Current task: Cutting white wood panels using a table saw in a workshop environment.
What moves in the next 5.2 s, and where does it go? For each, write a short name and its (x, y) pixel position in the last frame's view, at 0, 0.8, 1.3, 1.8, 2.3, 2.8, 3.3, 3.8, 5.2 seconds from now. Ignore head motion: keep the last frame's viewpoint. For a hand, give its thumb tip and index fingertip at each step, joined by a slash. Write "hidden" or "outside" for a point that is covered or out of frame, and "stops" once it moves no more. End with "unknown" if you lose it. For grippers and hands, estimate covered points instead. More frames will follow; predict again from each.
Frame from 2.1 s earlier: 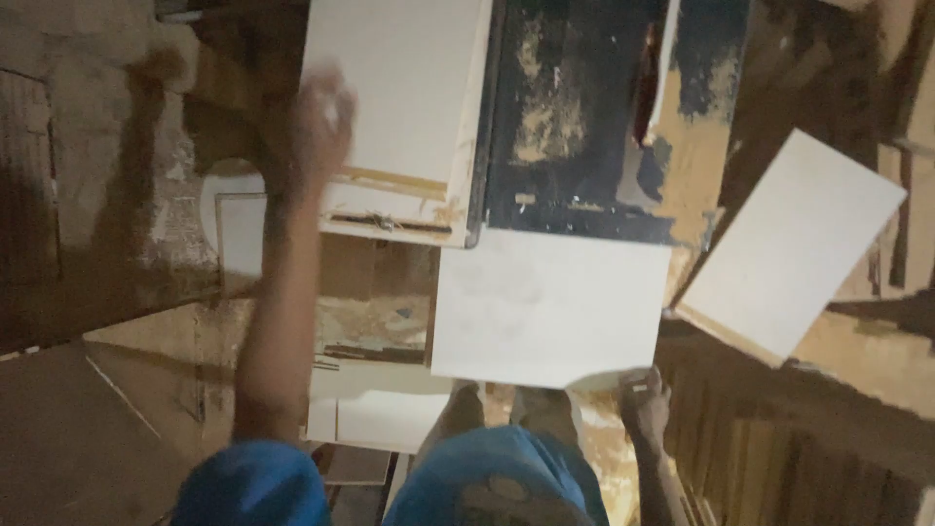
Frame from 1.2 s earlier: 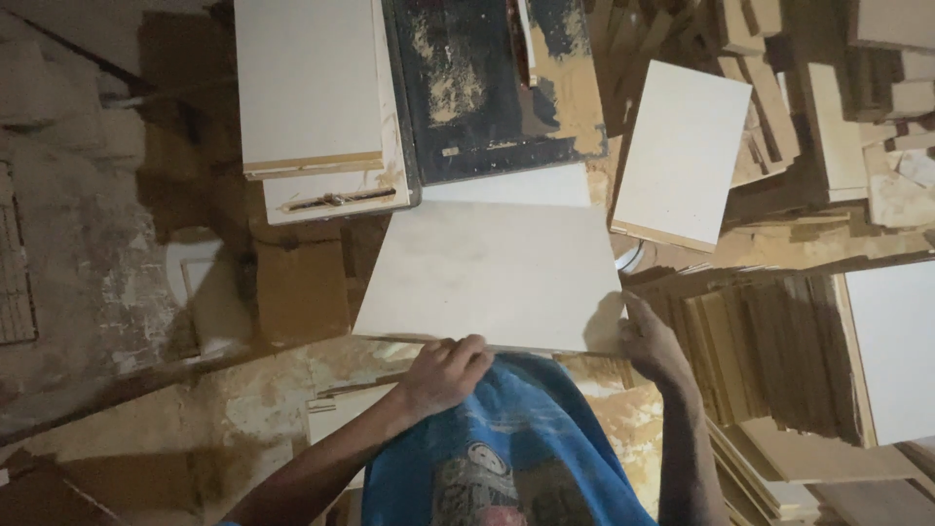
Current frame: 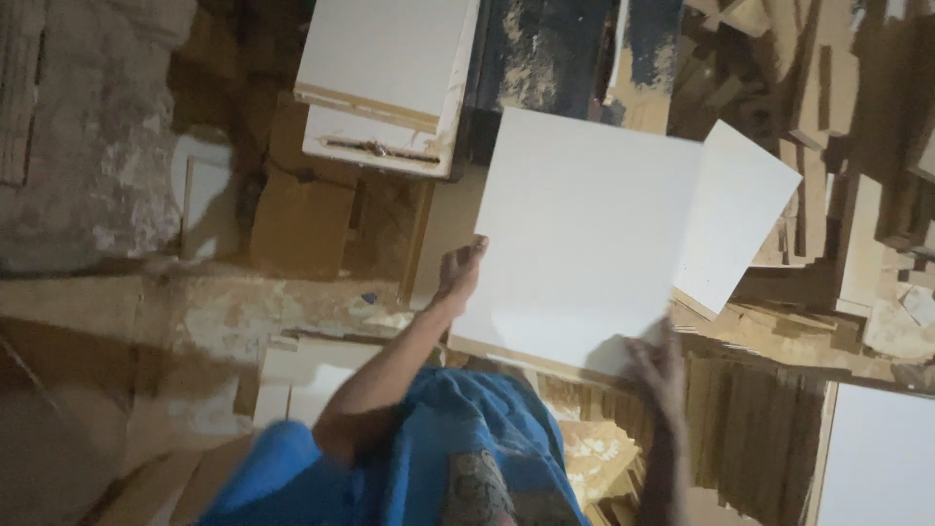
white wood panel with tan edge: (581, 245) (535, 184) (541, 146) (545, 115) stops
left hand: (490, 237)/(475, 245) (459, 161)/(436, 188) (518, 256)/(533, 227) (523, 224)/(537, 195) (526, 213)/(538, 190) (529, 195)/(540, 172) (528, 188)/(539, 165) (531, 194)/(542, 167) (517, 207)/(536, 175)
right hand: (634, 344)/(672, 312) (587, 270)/(618, 238) (592, 224)/(623, 195) (599, 188)/(629, 169) (605, 227)/(613, 207) (610, 211)/(619, 190) (613, 210)/(620, 184) (616, 200)/(621, 179) (605, 214)/(610, 200)

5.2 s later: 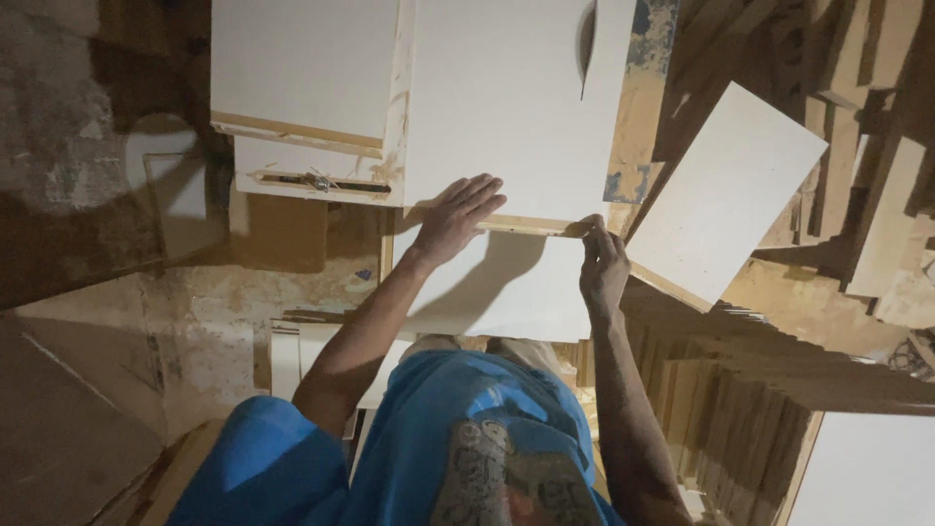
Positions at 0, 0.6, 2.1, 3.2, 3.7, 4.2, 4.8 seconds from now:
white wood panel with tan edge: (514, 99) (515, 104) (518, 80) (520, 69) (519, 68) (515, 107) (507, 181)
left hand: (485, 227)/(502, 196) (497, 209)/(507, 177) (501, 164)/(513, 127) (502, 141)/(515, 102) (505, 153)/(516, 110) (484, 239)/(499, 216) (481, 301)/(489, 296)
right hand: (581, 235)/(586, 219) (592, 213)/(603, 193) (607, 172)/(604, 168) (616, 148)/(607, 141) (602, 158)/(604, 143) (586, 248)/(592, 245) (573, 322)/(574, 321)

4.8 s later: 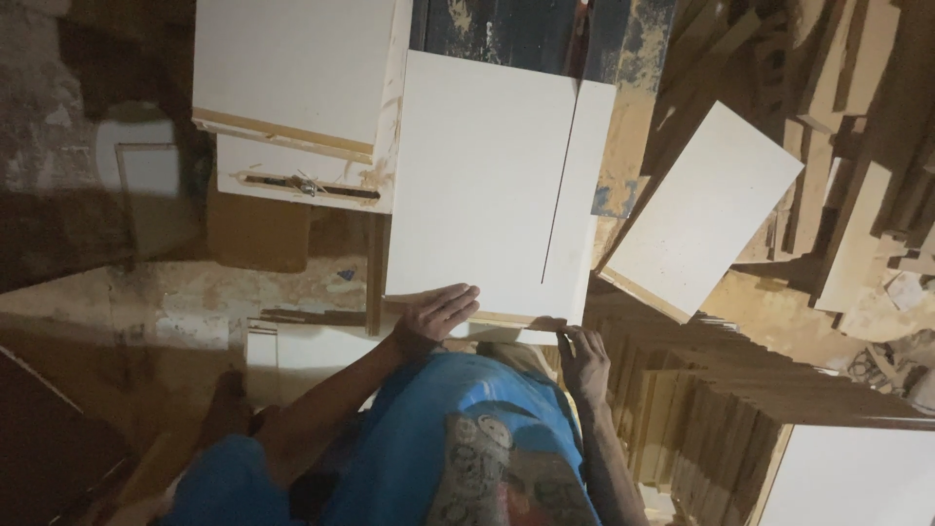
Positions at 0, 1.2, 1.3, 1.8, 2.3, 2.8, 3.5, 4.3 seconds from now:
white wood panel with tan edge: (500, 193) (511, 86) (509, 84) (510, 78) (511, 68) (507, 48) outside outside
narrow white wood strip: hidden hidden hidden hidden hidden (612, 59) (713, 65) hidden
left hand: (471, 313)/(478, 309) (480, 153)/(494, 128) (482, 146)/(495, 123) (485, 129)/(498, 101) (486, 107)/(501, 80) (486, 87)/(504, 58) outside outside
right hand: (559, 334)/(561, 333) (596, 166)/(577, 169) (603, 171)/(590, 160) (605, 145)/(599, 137) (610, 125)/(606, 116) (623, 110)/(619, 99) (728, 187)/(710, 196) (719, 179)/(713, 173)

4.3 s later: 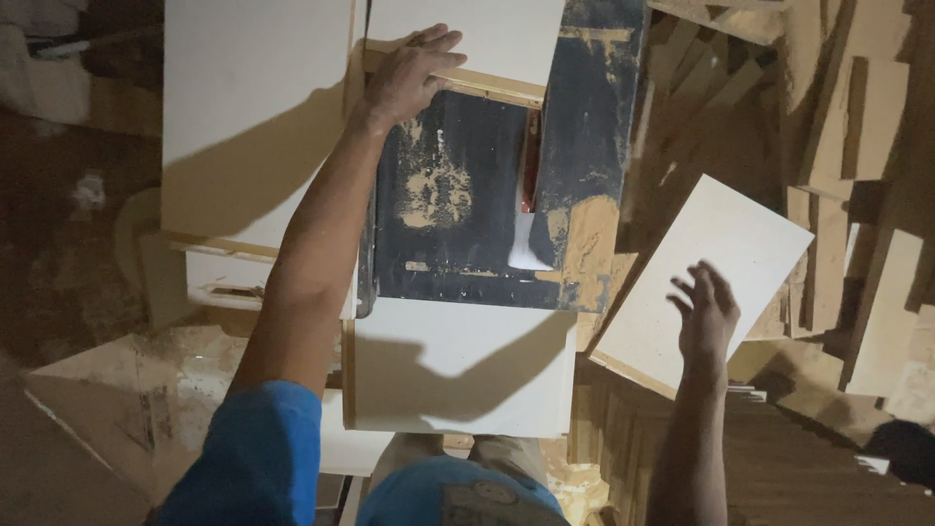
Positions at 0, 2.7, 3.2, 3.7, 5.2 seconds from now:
white wood panel with tan edge: (470, 38) hidden hidden outside (254, 182)
white wood panel with tan edge: (463, 367) (463, 367) (463, 367) (463, 367) (479, 447)
right hand: (702, 271)/(700, 260) (518, 403)/(527, 404) (525, 408)/(535, 410) (524, 401)/(535, 406) (586, 509)/(582, 490)

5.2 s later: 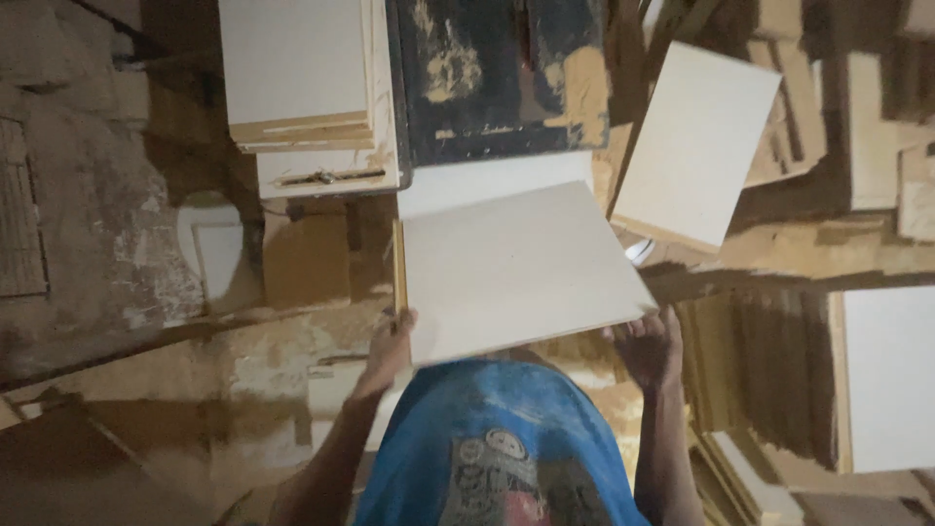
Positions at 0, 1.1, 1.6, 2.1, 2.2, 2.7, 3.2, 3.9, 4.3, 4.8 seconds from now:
white wood panel with tan edge: (519, 273) (528, 235) (492, 173) (484, 122) (484, 112) (478, 82) (478, 69) (477, 72) (473, 64) (477, 59)
left hand: (414, 306)/(408, 322) (448, 255)/(453, 272) (417, 241)/(422, 259) (412, 213)/(414, 226) (412, 204)/(407, 212) (486, 211)/(487, 187) (487, 189)/(485, 164) (474, 191)/(477, 166) (474, 176)/(477, 150) (476, 164)/(477, 139)
right hand: (631, 335)/(623, 322) (598, 326)/(623, 288) (564, 262)/(585, 232) (554, 203)/(577, 176) (552, 195)/(576, 166) (545, 169)/(571, 141) (561, 161)/(573, 134) (568, 174)/(565, 164) (561, 153)/(561, 145) (568, 149)/(568, 139)

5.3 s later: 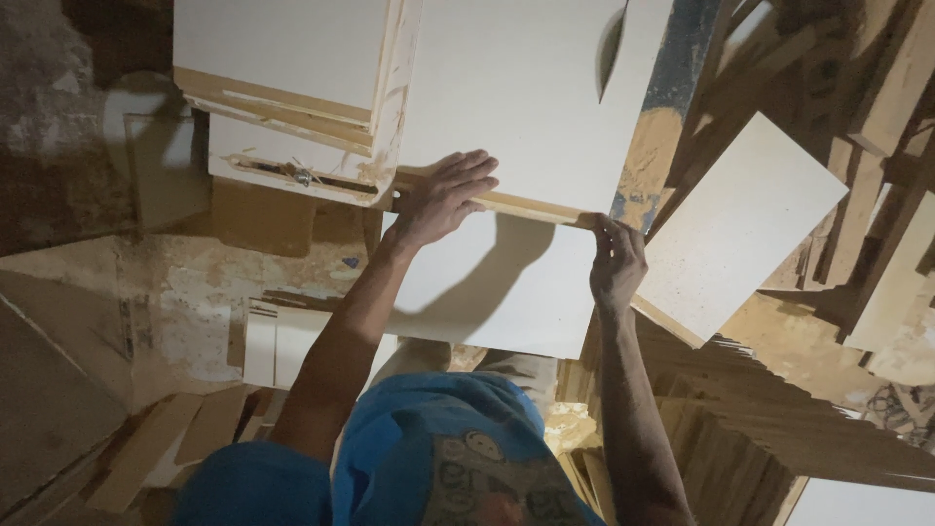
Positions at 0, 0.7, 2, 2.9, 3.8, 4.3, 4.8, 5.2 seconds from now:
white wood panel with tan edge: (523, 91) (528, 82) (530, 67) (522, 53) outside outside outside outside
narrow white wood strip: hidden hidden hidden (632, 57) (778, 56) (751, 7) hidden hidden
left hand: (487, 210)/(497, 185) (494, 180)/(505, 152) (495, 146)/(512, 113) (500, 102)/(517, 70) outside unknown
right hand: (597, 225)/(599, 217) (604, 195)/(609, 185) (620, 164)/(606, 157) (625, 122)/(623, 114) (812, 193)/(801, 209) (789, 136)/(795, 135) (627, 315)/(624, 310) (563, 341)/(584, 328)

